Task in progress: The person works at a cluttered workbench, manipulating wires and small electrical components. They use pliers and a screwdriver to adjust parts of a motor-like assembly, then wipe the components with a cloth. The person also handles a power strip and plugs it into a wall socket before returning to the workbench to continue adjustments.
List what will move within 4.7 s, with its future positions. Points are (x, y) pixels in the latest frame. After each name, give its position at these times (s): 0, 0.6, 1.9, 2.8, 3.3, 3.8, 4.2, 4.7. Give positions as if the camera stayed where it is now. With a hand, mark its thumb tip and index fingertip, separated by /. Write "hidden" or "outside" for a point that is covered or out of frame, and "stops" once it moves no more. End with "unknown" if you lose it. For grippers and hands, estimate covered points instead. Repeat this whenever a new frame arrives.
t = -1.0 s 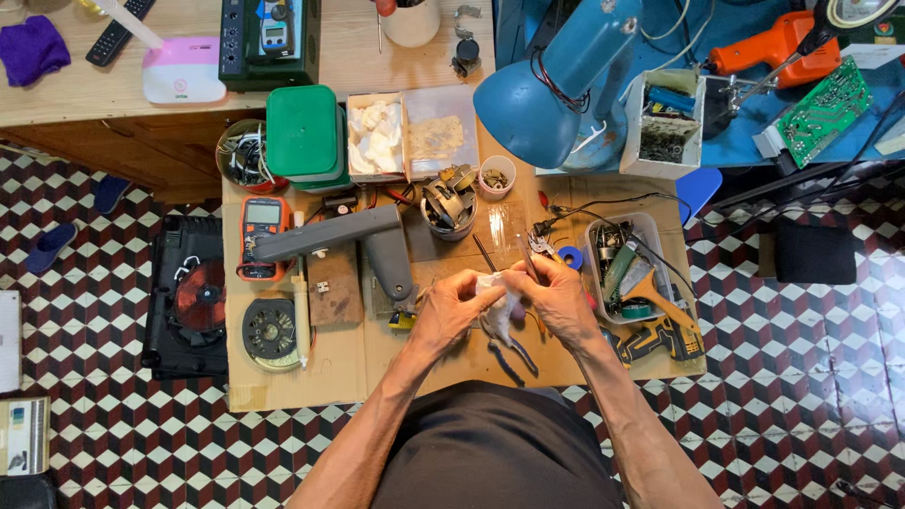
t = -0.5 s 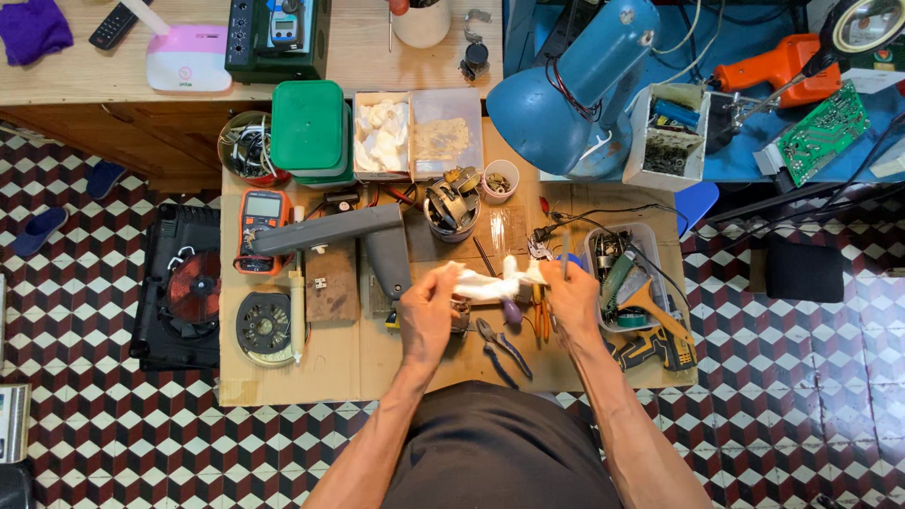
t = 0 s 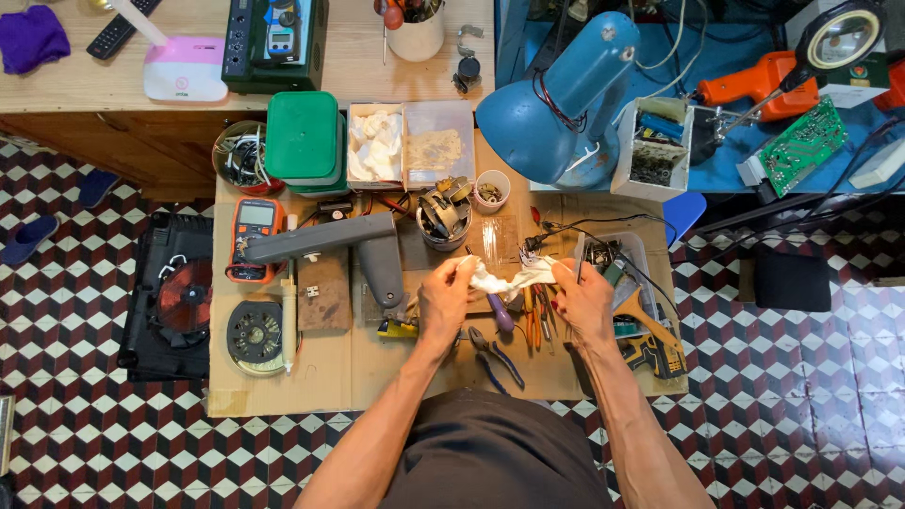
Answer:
white tissue sheet: (506, 277) (532, 254) (535, 267) stops
small white tissue wad: hidden (556, 264) (469, 283) (427, 263) (447, 246) (453, 238) (473, 222) hidden
metal tweezers: (578, 269) (595, 263) (487, 272) (539, 297) (508, 275) (516, 265) (530, 247) hidden
left hand: (468, 264)/(470, 261) (532, 269)/(541, 266) (432, 301)/(454, 289) (426, 264)/(435, 265) (441, 255)/(447, 253) (447, 247)/(444, 248) (454, 229)/(413, 205) (451, 228)/(419, 203)
right hand: (556, 266)/(556, 267) (570, 258)/(567, 257) (469, 291)/(468, 292) (525, 285)/(507, 287) (501, 273)/(503, 265) (514, 262)/(516, 257) (527, 240)/(529, 237) (508, 217)/(506, 215)

